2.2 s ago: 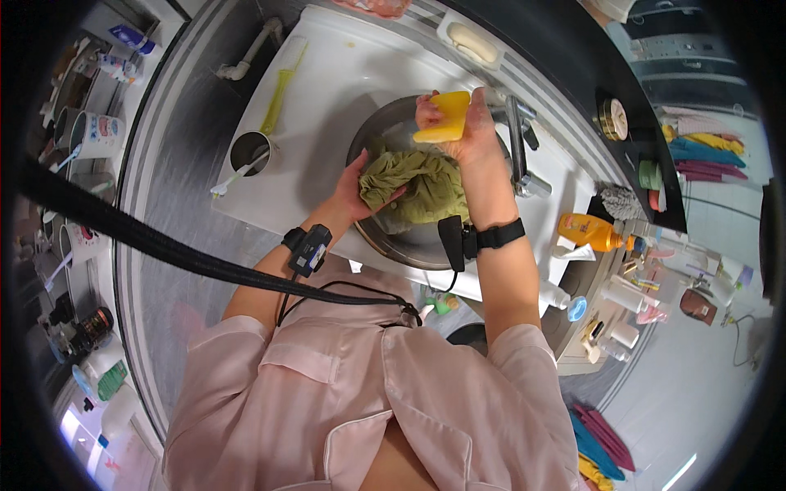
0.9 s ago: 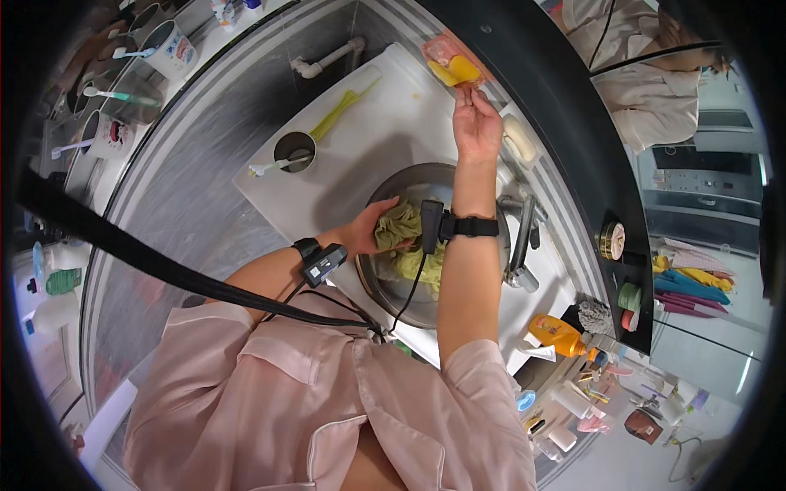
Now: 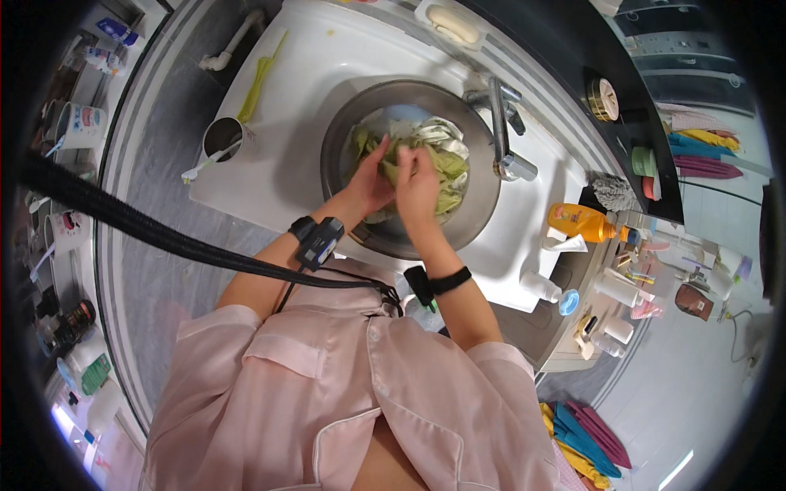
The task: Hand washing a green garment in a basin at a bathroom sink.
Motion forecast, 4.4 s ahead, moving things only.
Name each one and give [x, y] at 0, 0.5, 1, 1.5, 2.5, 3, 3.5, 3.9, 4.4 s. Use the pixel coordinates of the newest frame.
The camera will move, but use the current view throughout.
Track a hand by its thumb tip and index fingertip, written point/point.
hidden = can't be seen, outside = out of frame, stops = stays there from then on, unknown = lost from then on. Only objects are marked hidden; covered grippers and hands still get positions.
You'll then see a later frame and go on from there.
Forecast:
green garment: [430, 169] [427, 171] [417, 174] [407, 178] [408, 179] [409, 174] [400, 166] [402, 175] [405, 173]
left hand: [388, 142]/[413, 151] [392, 154]/[399, 155] [393, 160]/[402, 157] [401, 157]/[410, 158] [402, 157]/[413, 162] [410, 150]/[417, 155] [394, 151]/[402, 150] [404, 152]/[414, 152] [408, 145]/[416, 147]
right hand: [397, 156]/[406, 162] [405, 139]/[409, 157] [397, 135]/[402, 151] [411, 144]/[413, 155] [418, 146]/[418, 153] [421, 128]/[421, 132] [408, 125]/[409, 132] [402, 140]/[405, 147] [416, 139]/[419, 148]

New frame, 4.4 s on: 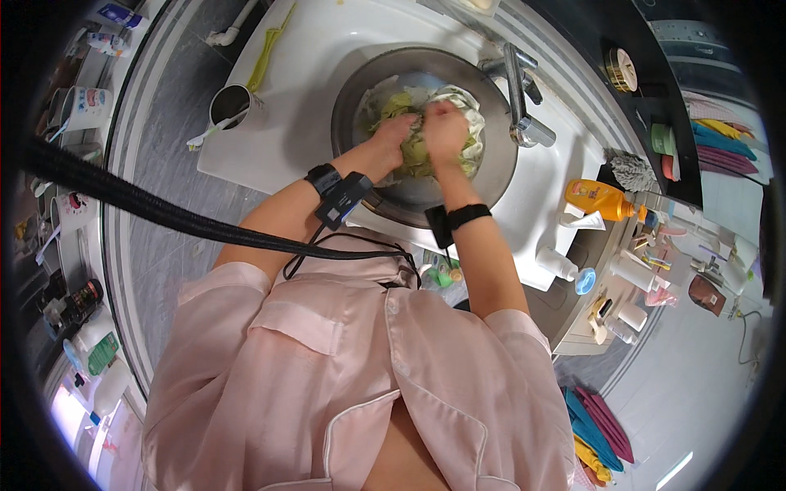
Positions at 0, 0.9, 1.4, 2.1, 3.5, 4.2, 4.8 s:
green garment: [415, 140] [418, 131] [423, 130] [435, 113] [412, 74] [405, 137] [410, 118]
left hand: [418, 112]/[427, 114] [404, 99]/[422, 111] [396, 90]/[414, 106] [447, 159]/[442, 122] [395, 45]/[388, 35] [385, 92]/[406, 95] [378, 115]/[387, 90]
right hand: [426, 105]/[429, 114] [377, 147]/[388, 153] [377, 136]/[381, 137] [473, 113]/[451, 113] [473, 112]/[468, 99] [436, 84]/[428, 87] [452, 54]/[444, 46]

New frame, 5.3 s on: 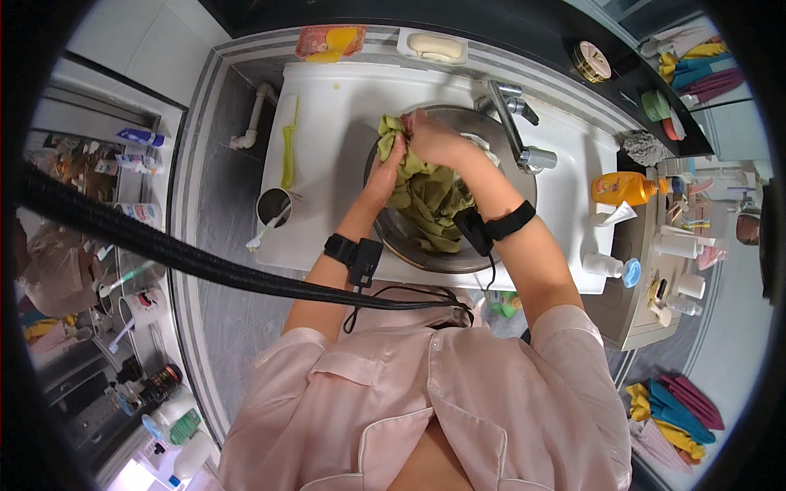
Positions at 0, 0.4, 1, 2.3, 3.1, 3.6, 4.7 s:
yellow soap bar: [334, 44] [327, 51] [321, 53] [439, 196] [443, 176] [375, 75] [326, 41]
green garment: [427, 187] [423, 199] [415, 190] [462, 185] [427, 188] [413, 195] [436, 205]
left hand: [395, 137]/[401, 135] [399, 160]/[412, 154] [378, 148]/[397, 143] [383, 156]/[410, 147] [385, 158]/[413, 151] [383, 168]/[407, 163] [374, 141]/[428, 151]
right hand: [410, 127]/[416, 118] [339, 65]/[334, 39] [336, 58]/[317, 43] [387, 164]/[398, 149] [417, 124]/[437, 124] [393, 55]/[385, 56] [408, 157]/[423, 142]

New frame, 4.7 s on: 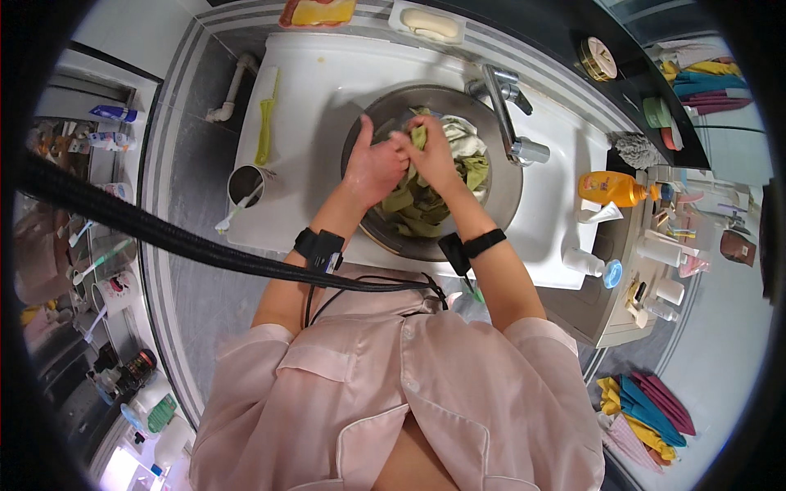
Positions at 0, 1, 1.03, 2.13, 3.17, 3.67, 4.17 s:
green garment: [420, 190] [429, 163] [429, 163] [432, 166] [434, 169] [433, 171] [435, 177]
left hand: [360, 119]/[416, 134] [395, 154]/[411, 151] [390, 151]/[407, 151] [401, 171]/[411, 161] [410, 171]/[420, 167] [399, 166]/[414, 161] [415, 165]/[428, 162]
right hand: [394, 138]/[411, 124] [400, 164]/[410, 172] [392, 173]/[403, 182] [386, 178]/[395, 184] [393, 184]/[398, 187] [380, 196]/[385, 196] [409, 166]/[413, 169]

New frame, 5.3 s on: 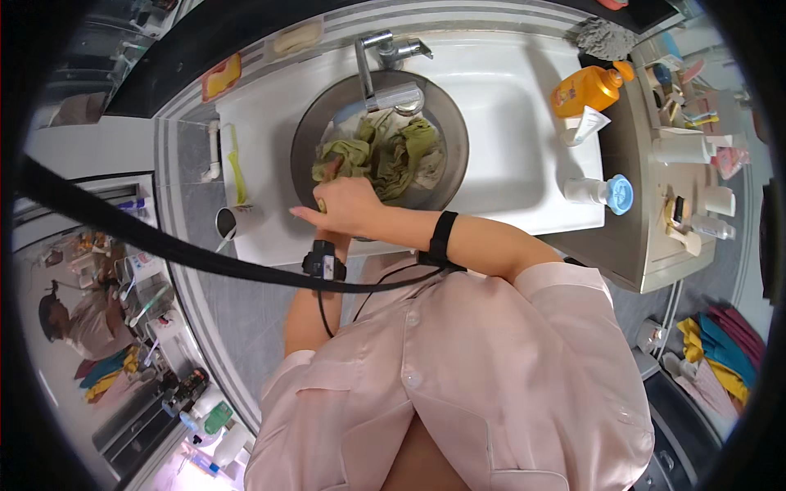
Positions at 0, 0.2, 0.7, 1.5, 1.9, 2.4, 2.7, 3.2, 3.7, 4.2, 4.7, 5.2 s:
green garment: [378, 160] [376, 163] [364, 159] [378, 152] [372, 163] [382, 160] [357, 148] [369, 145] [353, 144] [373, 145] [365, 158] [372, 161]
left hand: [335, 168]/[350, 160] [343, 156]/[362, 149] [341, 144]/[362, 141] [341, 136]/[359, 132] [355, 138]/[375, 136] [367, 141]/[385, 135] unknown
right hand: [310, 198]/[331, 199] [343, 125]/[352, 131] [341, 125]/[343, 118] [325, 150]/[331, 152] [356, 119]/[363, 124] [362, 112]/[368, 119] [319, 164]/[328, 167] [316, 168]/[324, 172] [312, 172]/[320, 173] [327, 154]/[336, 156] [334, 139]/[342, 142] [337, 131]/[344, 135]

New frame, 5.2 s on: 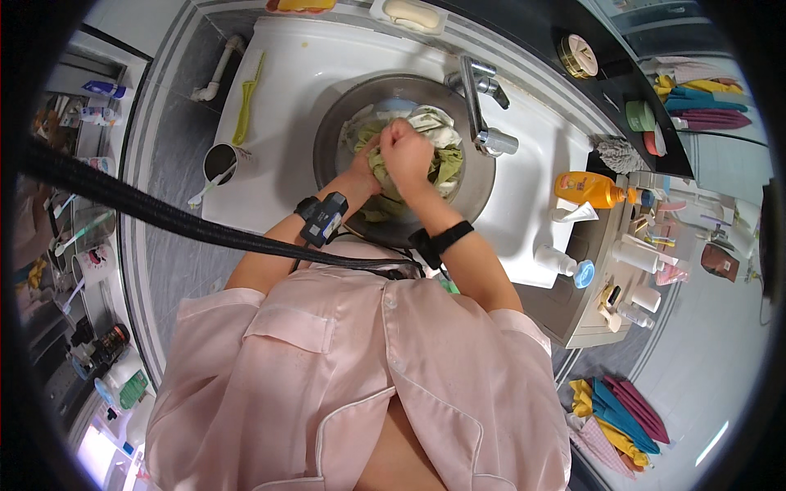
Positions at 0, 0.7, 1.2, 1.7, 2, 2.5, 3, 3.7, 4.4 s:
green garment: [400, 169] [415, 154] [415, 153] [418, 152] [402, 166] [393, 141] [397, 164] [403, 179] [401, 176]
left hand: [381, 138]/[401, 141] [389, 140]/[403, 139] [380, 140]/[390, 137] [376, 132]/[394, 134] [400, 130]/[410, 135] [410, 143]/[410, 129] [371, 123]/[369, 133] [407, 184]/[422, 133] [389, 171]/[389, 152]
right hand: [389, 127]/[394, 134] [364, 159]/[372, 165] [371, 147]/[378, 155] [371, 142]/[378, 151] [413, 122]/[416, 128] [416, 133]/[410, 126] [445, 167]/[441, 155] [452, 164]/[434, 153] [448, 155]/[437, 144]

